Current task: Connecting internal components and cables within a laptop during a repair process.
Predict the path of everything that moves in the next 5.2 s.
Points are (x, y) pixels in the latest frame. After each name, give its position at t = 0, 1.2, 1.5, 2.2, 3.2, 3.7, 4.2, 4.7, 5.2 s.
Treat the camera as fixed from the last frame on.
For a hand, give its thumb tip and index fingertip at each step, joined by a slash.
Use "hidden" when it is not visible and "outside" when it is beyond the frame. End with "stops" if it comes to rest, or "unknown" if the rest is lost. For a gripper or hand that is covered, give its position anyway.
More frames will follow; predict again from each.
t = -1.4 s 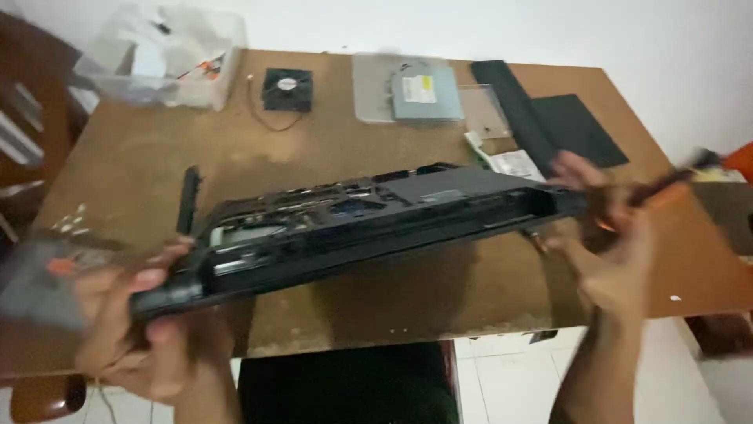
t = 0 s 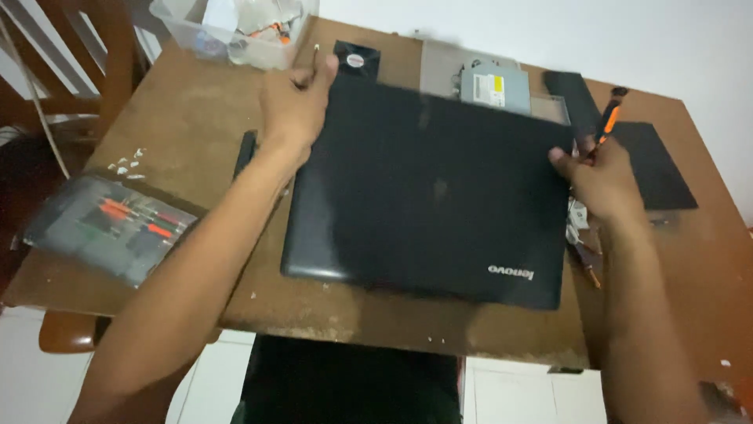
black Lenovo laptop: (429, 194) (417, 208) (418, 214) (411, 229) (423, 160) (428, 149) stops
orange and black screwdriver: (607, 122) (447, 310) (452, 353) (521, 262) hidden hidden hidden hidden hidden
left hand: (330, 56)/(301, 107) (334, 168)/(302, 128) (348, 292)/(272, 218) (328, 276)/(255, 216) (331, 266)/(276, 211) (335, 259)/(276, 206) (336, 263)/(276, 216) (347, 198)/(301, 144) (333, 120)/(323, 112)
right hand: (558, 152)/(588, 157) (432, 306)/(463, 301) (451, 322)/(432, 305) (490, 236)/(511, 256) outside unknown

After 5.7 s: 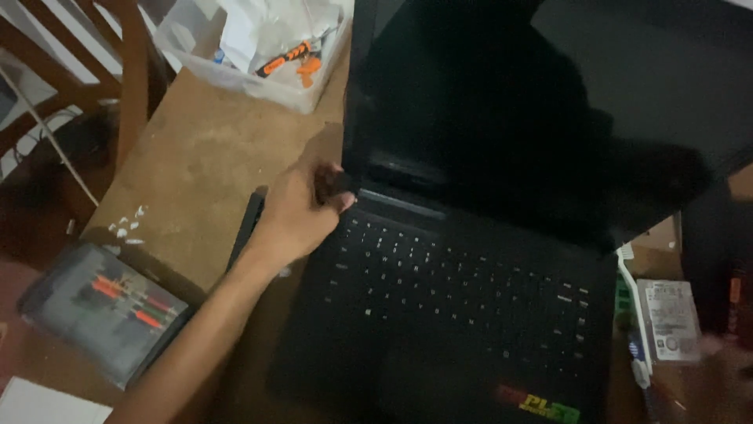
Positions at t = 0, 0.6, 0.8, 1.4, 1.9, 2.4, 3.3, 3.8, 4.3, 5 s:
left hand: (349, 196)/(348, 184) (340, 177)/(341, 176) (344, 179)/(329, 186) (341, 187)/(329, 181) (343, 184)/(339, 178) (340, 182)/(339, 177) (347, 180)/(342, 178) (343, 183)/(347, 172) (338, 171)/(346, 171) (333, 176)/(335, 180)
right hand: (673, 341)/(690, 304) (480, 349)/(477, 284) (396, 233)/(396, 185) (365, 209)/(375, 191) (367, 206)/(372, 189) (368, 207)/(372, 191) (372, 230)/(367, 188) (437, 247)/(421, 215) (534, 416)/(522, 411) (439, 297)/(427, 250)

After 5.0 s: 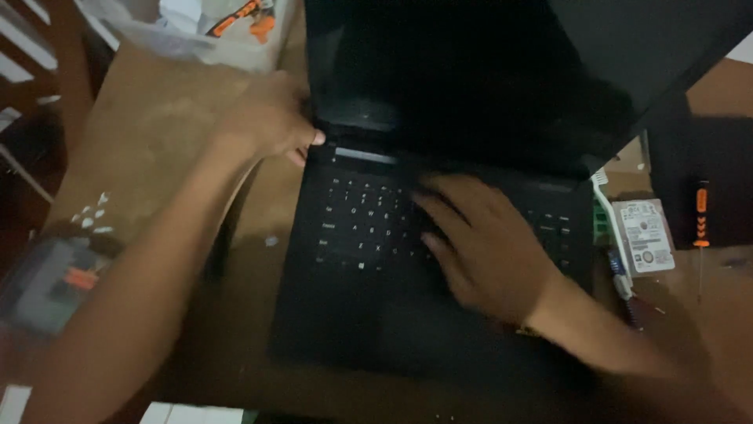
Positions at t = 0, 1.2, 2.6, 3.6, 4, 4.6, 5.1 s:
black Lenovo laptop: (453, 183) (461, 183) (385, 185) (445, 271) (459, 280) (469, 278) (468, 273)
left hand: (310, 143)/(312, 148) (335, 145)/(314, 149) (345, 370)/(288, 258) (374, 376)/(330, 270) (387, 380)/(350, 300) (404, 386)/(392, 359) (409, 382)/(412, 355)
right hand: (431, 245)/(413, 202) (368, 166)/(371, 154) (350, 203)/(312, 143) (512, 394)/(606, 363) (511, 387)/(592, 366) outside/(421, 407) outside/(424, 401)

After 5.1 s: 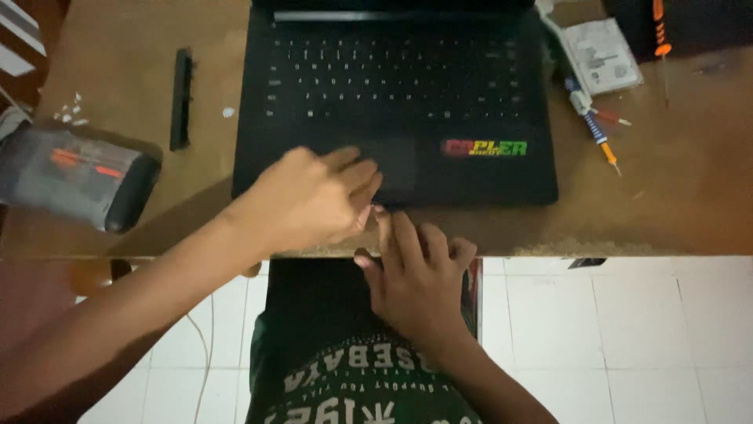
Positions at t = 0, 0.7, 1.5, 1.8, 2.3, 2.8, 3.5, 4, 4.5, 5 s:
black Lenovo laptop: (397, 71) (398, 70) (386, 72) (382, 58) (384, 54) (387, 55) (387, 49) (394, 58) (388, 62) (393, 56)
left hand: (368, 206)/(368, 182) (359, 215)/(365, 198) (356, 221)/(357, 217) (357, 201)/(348, 204) (259, 33)/(271, 37) (295, 9)/(265, 3) (301, 8)/(273, 9) (307, 11)/(304, 27) (303, 8)/(308, 18) (290, 34)/(302, 26)
right hand: (360, 258)/(382, 216) (411, 226)/(423, 195) (366, 199)/(379, 197) (370, 208)/(379, 203) (364, 208)/(360, 203) (318, 39)/(318, 9) (368, 7)/(383, 26) (431, 9)/(435, 21) (408, 22)/(415, 21) (323, 15)/(311, 13)

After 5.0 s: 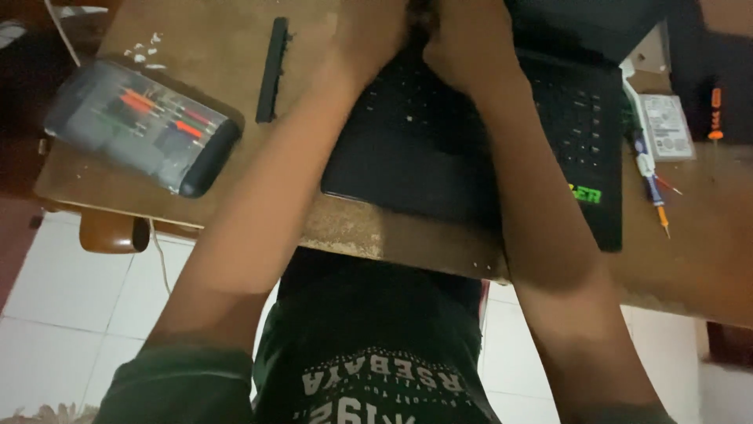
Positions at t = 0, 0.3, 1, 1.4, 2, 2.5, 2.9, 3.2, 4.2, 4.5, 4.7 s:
black Lenovo laptop: (488, 82) (494, 80) (490, 64) (490, 67) (481, 63) (489, 66) (506, 70) (513, 75) (522, 86) (532, 81) (522, 76)
left hand: (385, 33)/(402, 29) (380, 31)/outside outside/(360, 15) (378, 2)/outside (320, 129)/(331, 85) (328, 194)/(303, 86) (324, 189)/(327, 90) (336, 200)/(350, 106) (574, 272)/(639, 230) (593, 274)/(646, 234) (605, 275)/(632, 232)
right hand: (438, 26)/(428, 22) (431, 24)/(438, 39) (391, 27)/outside (366, 208)/(364, 150) (339, 199)/(339, 171) (343, 196)/(320, 167) (344, 207)/(332, 180) (384, 203)/(375, 155) (577, 263)/(650, 226) (588, 264)/(659, 224) (584, 268)/(650, 224)

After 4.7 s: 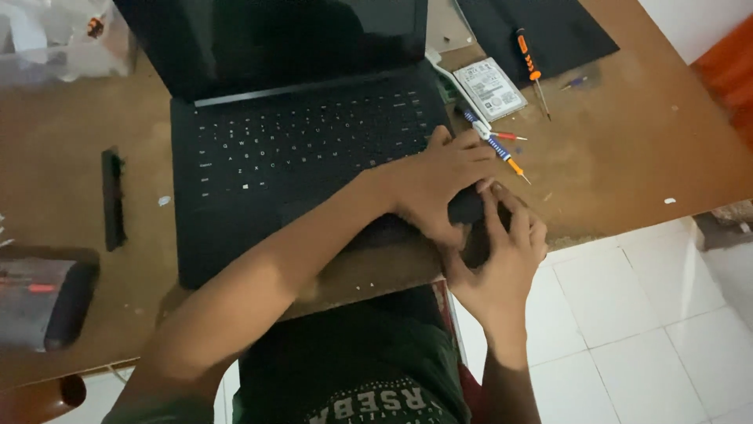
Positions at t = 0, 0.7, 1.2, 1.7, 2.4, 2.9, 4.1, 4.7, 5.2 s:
black Lenovo laptop: (308, 112) (310, 120) (315, 125) (306, 123) (302, 114) (298, 117) (303, 135) (308, 140) (305, 143)
orange and black screwdriver: (529, 61) (529, 61) (529, 61) (529, 61) (529, 61) (529, 61) (474, 316) (447, 326) (427, 326)
blue and white screwdriver with orange tip: (493, 143) (493, 143) (493, 143) (493, 143) (493, 143) (614, 174) (550, 143) stops
left hand: (468, 244)/(474, 197) (470, 239)/(479, 192) (472, 237)/(478, 193) (471, 234)/(474, 192) (466, 234)/(472, 192) (479, 192)/(459, 185) (477, 197)/(472, 198) (478, 205)/(476, 199) (480, 215)/(474, 201)
right hand: (450, 246)/(479, 185) (460, 233)/(479, 195) (460, 234)/(477, 192) (458, 228)/(467, 196) (502, 169)/(514, 150) (572, 194)/(573, 185) (444, 283)/(456, 290) (421, 263)/(433, 285) (400, 271)/(416, 288)

